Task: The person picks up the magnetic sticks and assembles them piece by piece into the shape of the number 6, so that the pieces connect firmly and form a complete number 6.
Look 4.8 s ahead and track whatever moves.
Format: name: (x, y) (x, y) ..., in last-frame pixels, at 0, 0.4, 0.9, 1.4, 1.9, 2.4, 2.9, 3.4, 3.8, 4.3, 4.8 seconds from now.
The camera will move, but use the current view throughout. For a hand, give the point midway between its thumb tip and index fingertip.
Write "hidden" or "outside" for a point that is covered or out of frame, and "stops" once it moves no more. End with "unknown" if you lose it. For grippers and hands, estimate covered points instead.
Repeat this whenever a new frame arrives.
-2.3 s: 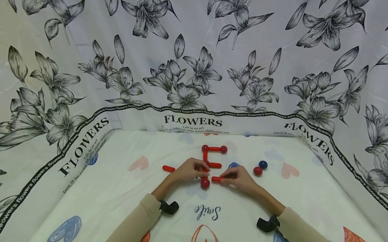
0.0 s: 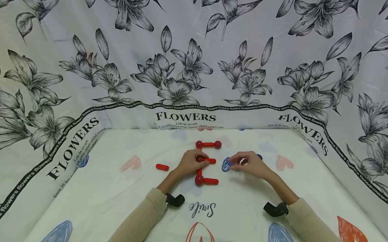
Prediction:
blue magnetic ball: (259, 158) (259, 158) (257, 157) (252, 149) (239, 146) (226, 151) (221, 158) stops
left hand: (205, 161) (205, 161) (205, 161) (205, 161) (204, 161) (205, 161) (205, 161) (205, 161) (204, 161) (189, 157) (176, 156)
right hand: (227, 165) (250, 152) (253, 156) (249, 148) (234, 146) (222, 151) (217, 158) stops

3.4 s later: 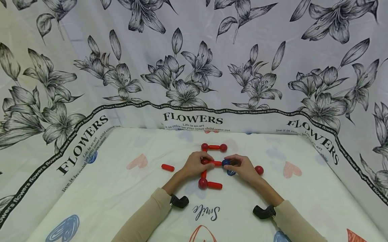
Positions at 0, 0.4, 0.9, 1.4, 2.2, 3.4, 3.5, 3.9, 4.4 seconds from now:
red magnetic stick: (168, 167) (168, 167) (168, 167) (168, 167) (168, 167) (211, 166) (212, 169) (214, 172) (214, 173)
left hand: (210, 164) (209, 164) (195, 159) (182, 157) (163, 167) (207, 170) (208, 171) (210, 172) (207, 164)

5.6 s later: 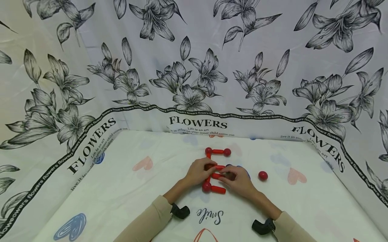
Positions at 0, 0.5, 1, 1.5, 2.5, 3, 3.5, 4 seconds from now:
red magnetic stick: (218, 176) (221, 177) (227, 175) (230, 179) stops
left hand: (213, 167) (213, 167) (212, 167) (213, 168) (212, 168) (213, 168) (212, 169) (212, 181)
right hand: (215, 177) (217, 178) (222, 180) (225, 182) (241, 175) (257, 169) (255, 178) (254, 176)

